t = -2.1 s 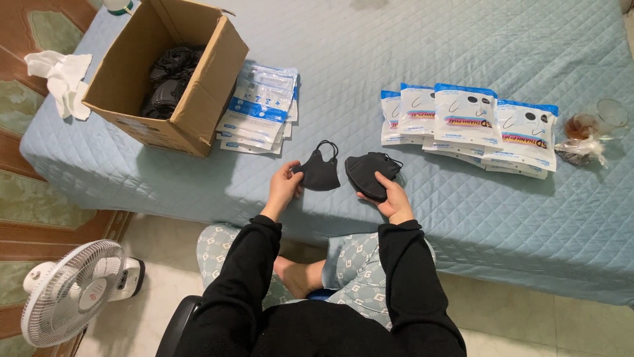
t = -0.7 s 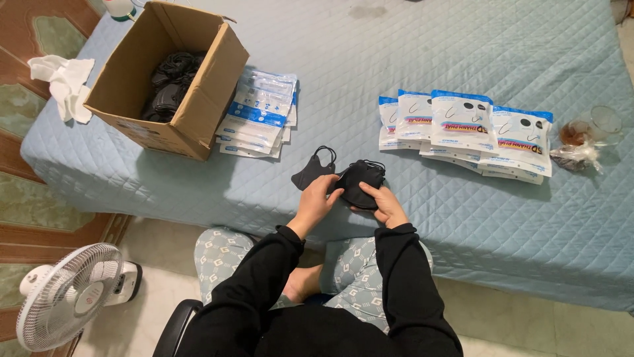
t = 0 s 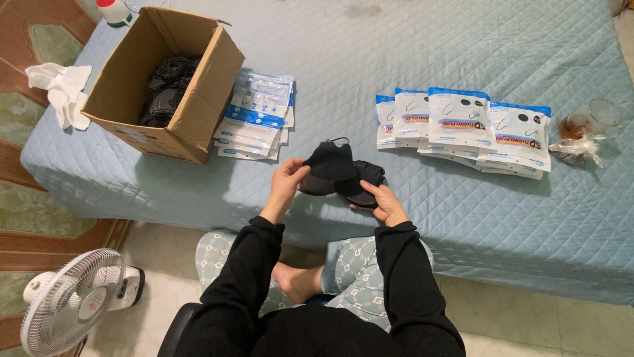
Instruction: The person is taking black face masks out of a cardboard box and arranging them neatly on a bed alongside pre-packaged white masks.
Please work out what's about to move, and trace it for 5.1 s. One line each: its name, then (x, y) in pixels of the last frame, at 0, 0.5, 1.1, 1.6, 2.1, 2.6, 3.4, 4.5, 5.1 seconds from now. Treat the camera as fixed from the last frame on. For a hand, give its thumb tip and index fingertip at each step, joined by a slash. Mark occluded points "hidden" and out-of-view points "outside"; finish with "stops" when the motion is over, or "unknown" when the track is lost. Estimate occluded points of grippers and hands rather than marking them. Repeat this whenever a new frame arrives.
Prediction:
stack of black face masks: (365, 183) (366, 179) (361, 181) (359, 182) (357, 182) (357, 183) (359, 182) (356, 176) (343, 189)
black face mask: (330, 162) (314, 170) (311, 174) (312, 176) (311, 176) (311, 176) (311, 176) hidden hidden
black face mask: hidden hidden hidden hidden hidden hidden (316, 157) (310, 174) (310, 174)
left hand: (308, 168)/(308, 161) (297, 178)/(296, 172) (295, 181)/(297, 171) (295, 183)/(297, 172) (312, 184)/(311, 172) (333, 187)/(325, 170) (299, 166)/(297, 158) (298, 180)/(290, 162) (314, 197)/(303, 161)
right hand: (357, 181)/(357, 183) (368, 175)/(368, 182) (371, 178)/(365, 178) (366, 178)/(359, 182) (362, 179)/(358, 179) (359, 180)/(355, 181) (362, 178)/(358, 178) (364, 176)/(356, 178) (349, 187)/(341, 188)

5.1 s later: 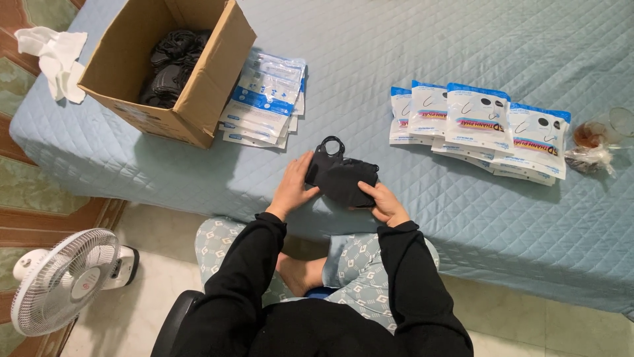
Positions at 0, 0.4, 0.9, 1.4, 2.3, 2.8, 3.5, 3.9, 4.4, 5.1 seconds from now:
stack of black face masks: (352, 183) (359, 176) (361, 179) (377, 166) (375, 167) (369, 173) (377, 186) (373, 183) (373, 185) (377, 189)
black face mask: hidden hidden (344, 172) (327, 148) (322, 163) (310, 163) stops
small clear plastic snack bag: (590, 160) (590, 160) (590, 160) (590, 160) (590, 160) (590, 160) (590, 160) (574, 149) (583, 172) (564, 207)
left hand: (321, 189)/(313, 151) (321, 181)/(313, 156) (331, 177)/(331, 170) (309, 156)/(308, 150) (303, 167)/(303, 154) (353, 171)/(347, 160) (377, 184)/(365, 174) (371, 180)/(365, 172) (367, 181)/(362, 174) (371, 185)/(366, 176)
right hand: (359, 182)/(350, 182) (368, 173)/(358, 176) (361, 177)/(355, 177) (384, 165)/(376, 168) (382, 166)/(377, 168) (380, 172)/(379, 178) (567, 177)/(579, 173) (566, 159)/(570, 154) (564, 177)/(573, 169) (581, 219)/(597, 212)

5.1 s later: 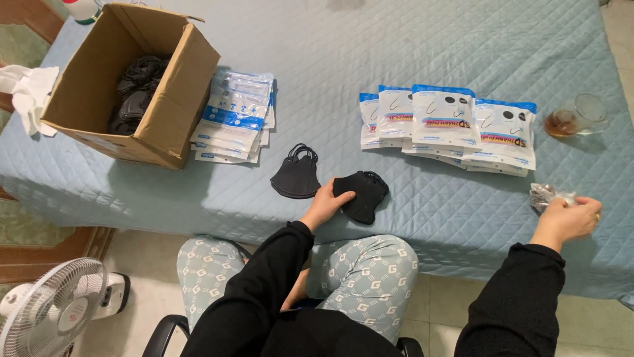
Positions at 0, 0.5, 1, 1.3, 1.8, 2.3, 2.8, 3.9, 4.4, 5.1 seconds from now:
small clear plastic snack bag: (549, 198) (519, 224) (477, 232) (481, 236) (471, 222) (469, 226) (468, 222) (474, 230) (468, 227) (475, 233)
left hand: (353, 192)/(349, 183) (361, 190)/(338, 163) (466, 233)/(471, 226) (461, 232)/(460, 229) (456, 208)/(456, 207) (449, 224)/(463, 206) (428, 212)/(431, 202) (430, 212)/(426, 212) (417, 199)/(414, 199) (461, 238)/(457, 240)
right hand: (567, 209)/(581, 200) (536, 225)/(546, 218) (469, 233)/(474, 223) (471, 237)/(477, 225) (479, 234)/(497, 224) (464, 234)/(471, 225) (478, 231)/(486, 233) (471, 239)/(477, 235) (480, 240)/(483, 241) (474, 242)/(476, 235)

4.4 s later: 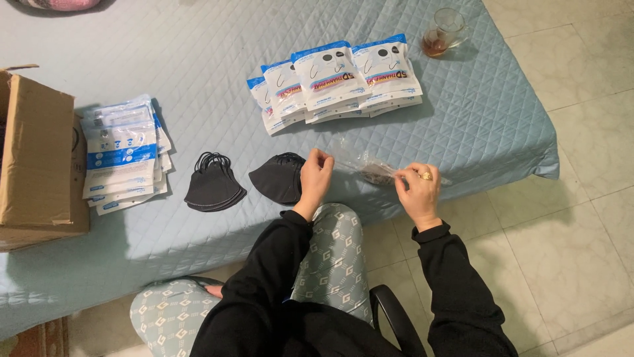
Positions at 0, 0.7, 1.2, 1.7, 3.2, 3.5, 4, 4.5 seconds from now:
small clear plastic snack bag: (375, 170) (381, 172) (377, 176) (369, 178) (371, 175) (375, 177) (377, 173) (422, 143)
left hand: (331, 161)/(329, 162) (379, 181)/(377, 184) (367, 196)/(370, 197) (359, 195)/(361, 195) (358, 187)/(357, 190) (357, 186)/(357, 189) (350, 187)/(350, 196) (354, 208)/(356, 208)
right hand: (398, 175)/(399, 175) (392, 179)/(393, 172) (394, 165)/(398, 161) (374, 184)/(375, 177) (382, 177)/(387, 168) (404, 206)/(404, 193) (373, 282)/(360, 199) (434, 141)/(437, 147)

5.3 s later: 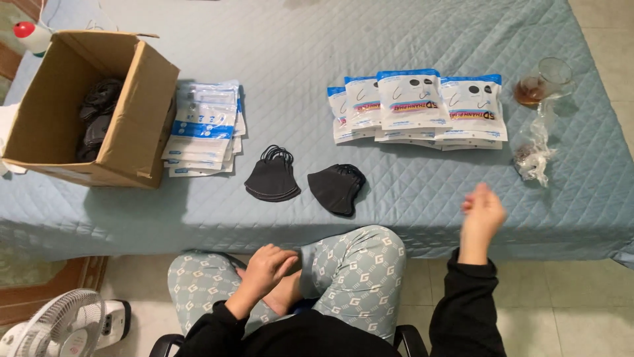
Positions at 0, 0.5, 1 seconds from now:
stack of black face masks: (337, 189) (342, 191) (331, 205)
left hand: (295, 259)/(295, 256) (334, 192)/(318, 166) (326, 212)/(314, 203)
right hand: (484, 185)/(470, 196) (344, 192)/(352, 192) (366, 195)/(364, 188)

